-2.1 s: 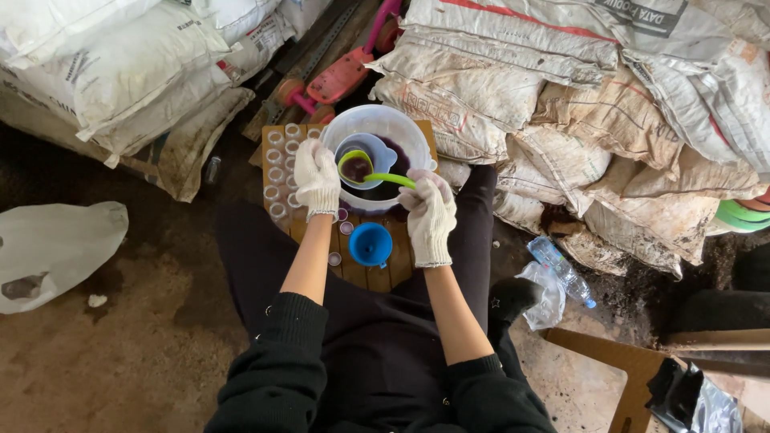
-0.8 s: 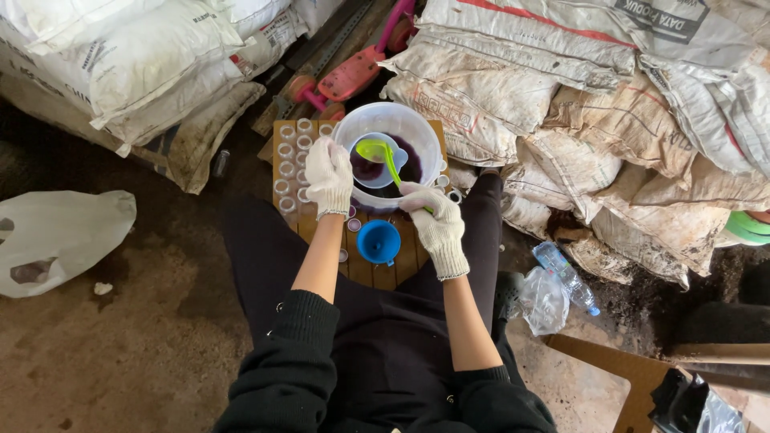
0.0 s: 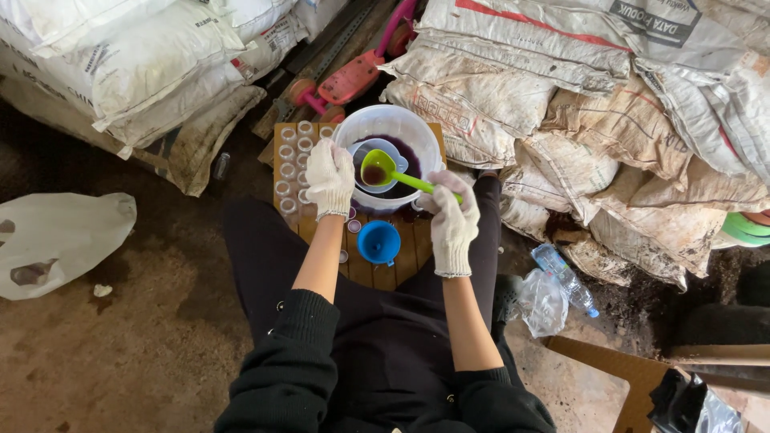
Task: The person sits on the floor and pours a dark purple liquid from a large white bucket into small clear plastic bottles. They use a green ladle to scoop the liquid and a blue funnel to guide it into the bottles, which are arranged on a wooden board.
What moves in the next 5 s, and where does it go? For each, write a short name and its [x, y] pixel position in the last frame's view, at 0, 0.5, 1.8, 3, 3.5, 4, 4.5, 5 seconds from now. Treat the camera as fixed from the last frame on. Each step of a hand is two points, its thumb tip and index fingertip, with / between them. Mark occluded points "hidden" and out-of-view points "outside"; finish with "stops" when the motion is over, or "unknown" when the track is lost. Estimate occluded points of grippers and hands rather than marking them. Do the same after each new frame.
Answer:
green plastic ladle: [399, 177] [413, 194] [418, 199] [386, 164] [369, 162] [389, 172] [399, 165] [398, 145]
right hand: [437, 187]/[440, 178] [485, 187]/[484, 177] [516, 212]/[512, 207] [414, 209]/[405, 200] [381, 168]/[374, 160] [413, 157]/[411, 154] [456, 150]/[451, 150] [462, 148]/[458, 147]

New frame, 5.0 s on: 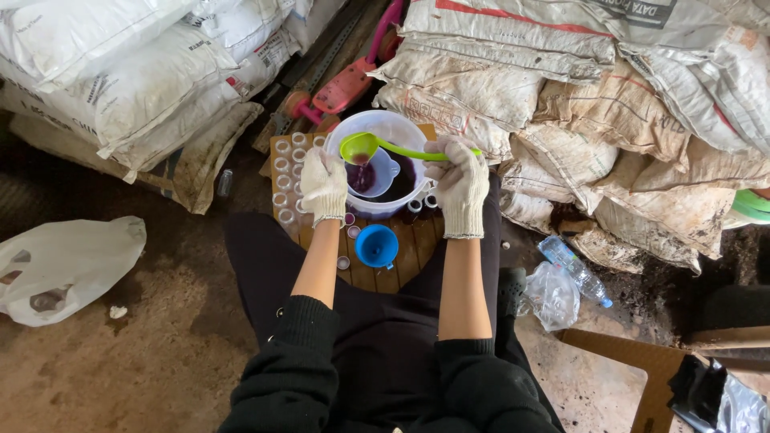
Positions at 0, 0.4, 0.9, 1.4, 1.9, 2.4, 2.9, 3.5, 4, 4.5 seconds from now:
green plastic ladle: [389, 147] [389, 160] [388, 171] [390, 169] [400, 151] [407, 127] [398, 145] [376, 172] [382, 176] [394, 166]
right hand: [451, 145]/[448, 145] [425, 155]/[421, 153] [412, 158]/[412, 171] [442, 154]/[434, 157] [456, 140]/[448, 139] [476, 151]/[471, 142] [463, 157]/[466, 165] [390, 180]/[389, 167] [424, 158]/[421, 165] [441, 145]/[440, 150]

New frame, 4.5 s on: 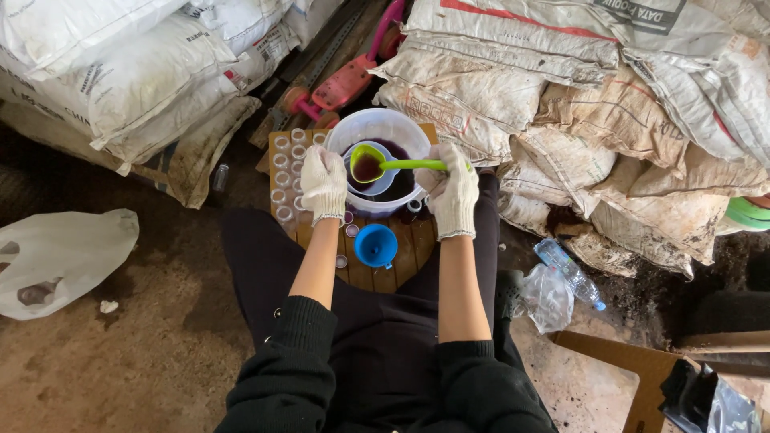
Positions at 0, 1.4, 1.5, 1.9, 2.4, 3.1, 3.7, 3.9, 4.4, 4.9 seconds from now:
green plastic ladle: [393, 165] [398, 158] [393, 163] [379, 164] [390, 168] [397, 157] [404, 174] [402, 186] stops
right hand: [441, 145]/[440, 150] [450, 152]/[452, 157] [432, 156]/[433, 158] [396, 171]/[397, 159] [430, 153]/[427, 157] [455, 146]/[444, 148] [470, 144]/[453, 149] [471, 150]/[460, 155] [475, 149]/[476, 160] [499, 158]/[494, 171]

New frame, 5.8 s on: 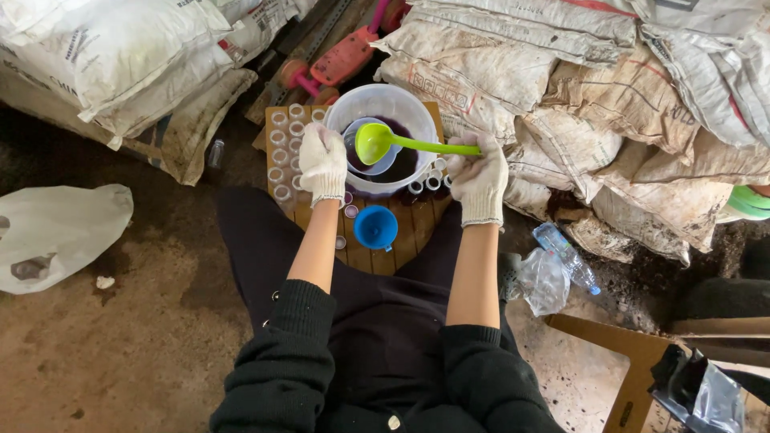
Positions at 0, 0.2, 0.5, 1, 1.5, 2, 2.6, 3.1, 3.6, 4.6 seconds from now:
green plastic ladle: [405, 142] [400, 137] [385, 138] [386, 148] [385, 151] [399, 136] [415, 104] [387, 140] [387, 151] [395, 143]
right hand: [481, 132]/[473, 140] [460, 134]/[453, 138] [420, 145]/[423, 141] [412, 141]/[416, 137] [430, 140]/[435, 143] [466, 133]/[458, 138] [505, 128]/[501, 141] [419, 143]/[425, 139] [404, 147]/[405, 137] [442, 136]/[446, 139]

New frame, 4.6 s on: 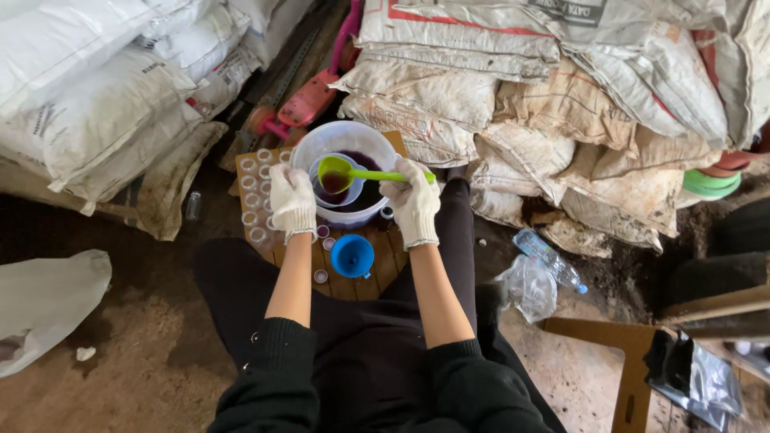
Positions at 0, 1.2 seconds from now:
green plastic ladle: [361, 174] [346, 178]
right hand: [403, 163]/[407, 165] [371, 181]/[369, 174]

